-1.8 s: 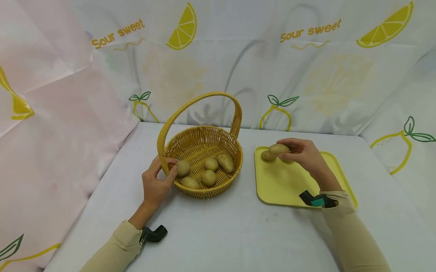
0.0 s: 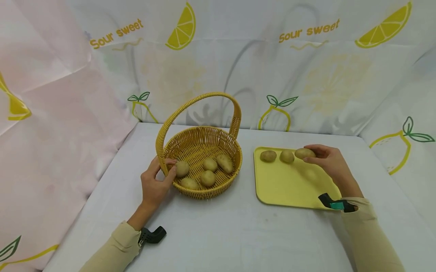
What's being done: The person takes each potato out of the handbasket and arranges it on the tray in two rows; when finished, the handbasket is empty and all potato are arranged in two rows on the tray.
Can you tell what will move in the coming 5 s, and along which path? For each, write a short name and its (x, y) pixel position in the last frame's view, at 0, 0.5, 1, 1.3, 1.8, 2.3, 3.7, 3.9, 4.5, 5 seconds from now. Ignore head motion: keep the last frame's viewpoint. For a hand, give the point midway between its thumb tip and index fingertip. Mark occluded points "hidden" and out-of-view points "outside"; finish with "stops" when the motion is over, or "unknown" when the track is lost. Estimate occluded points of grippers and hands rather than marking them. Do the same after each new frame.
right hand: (301, 153) (303, 156) (303, 157) (302, 157) (302, 157) (303, 156) (250, 137) (238, 138) (211, 140) (195, 143)

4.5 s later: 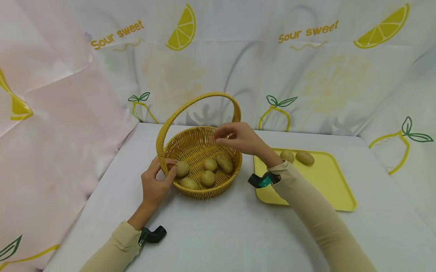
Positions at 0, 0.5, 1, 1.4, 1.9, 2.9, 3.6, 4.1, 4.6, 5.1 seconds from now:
right hand: (212, 140) (195, 143) (183, 150) (179, 152) (178, 157) (179, 172) (178, 162) stops

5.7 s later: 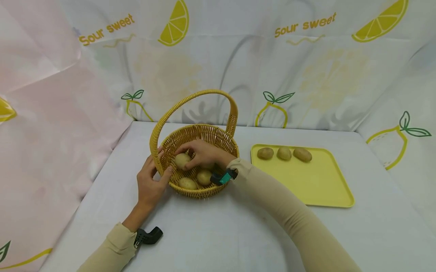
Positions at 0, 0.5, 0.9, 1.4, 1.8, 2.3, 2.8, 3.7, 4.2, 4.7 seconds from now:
large round potato: (183, 161) (182, 161) (183, 161) (183, 161) (183, 161) (182, 159) (182, 156) (195, 147) (205, 149) (214, 150)
right hand: (176, 162) (175, 162) (175, 162) (175, 162) (176, 162) (175, 160) (174, 156) (187, 147) (198, 148) (206, 151)

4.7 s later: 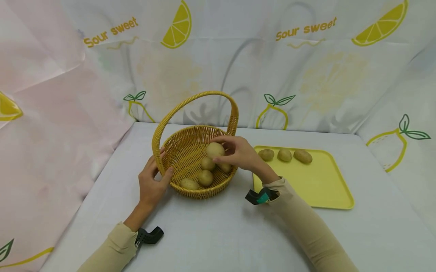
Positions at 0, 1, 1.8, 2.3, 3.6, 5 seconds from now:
large round potato: (215, 151) (233, 148) (258, 145) (271, 143) (303, 146) (321, 151)
right hand: (208, 151) (227, 147) (252, 145) (265, 142) (297, 144) (316, 147)

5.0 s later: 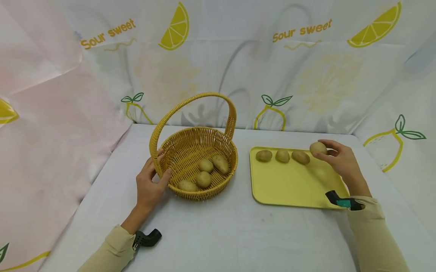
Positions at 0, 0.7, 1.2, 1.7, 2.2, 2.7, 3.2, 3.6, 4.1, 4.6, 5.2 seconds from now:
right hand: (314, 147) (314, 155) (313, 155) (314, 155) (314, 155) (314, 144) (256, 138) (226, 140) (200, 152) (194, 161) (198, 168)

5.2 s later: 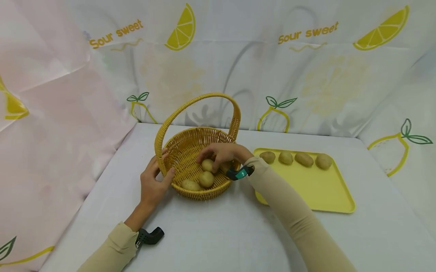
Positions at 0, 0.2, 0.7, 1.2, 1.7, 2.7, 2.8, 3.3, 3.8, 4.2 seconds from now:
small round potato: (208, 165) (207, 164) (203, 157) (203, 153) (204, 151) (211, 146) (212, 145) (219, 146) (226, 150) (234, 151)
right hand: (202, 167) (201, 166) (197, 157) (197, 152) (197, 151) (204, 146) (206, 145) (213, 146) (220, 150) (227, 150)

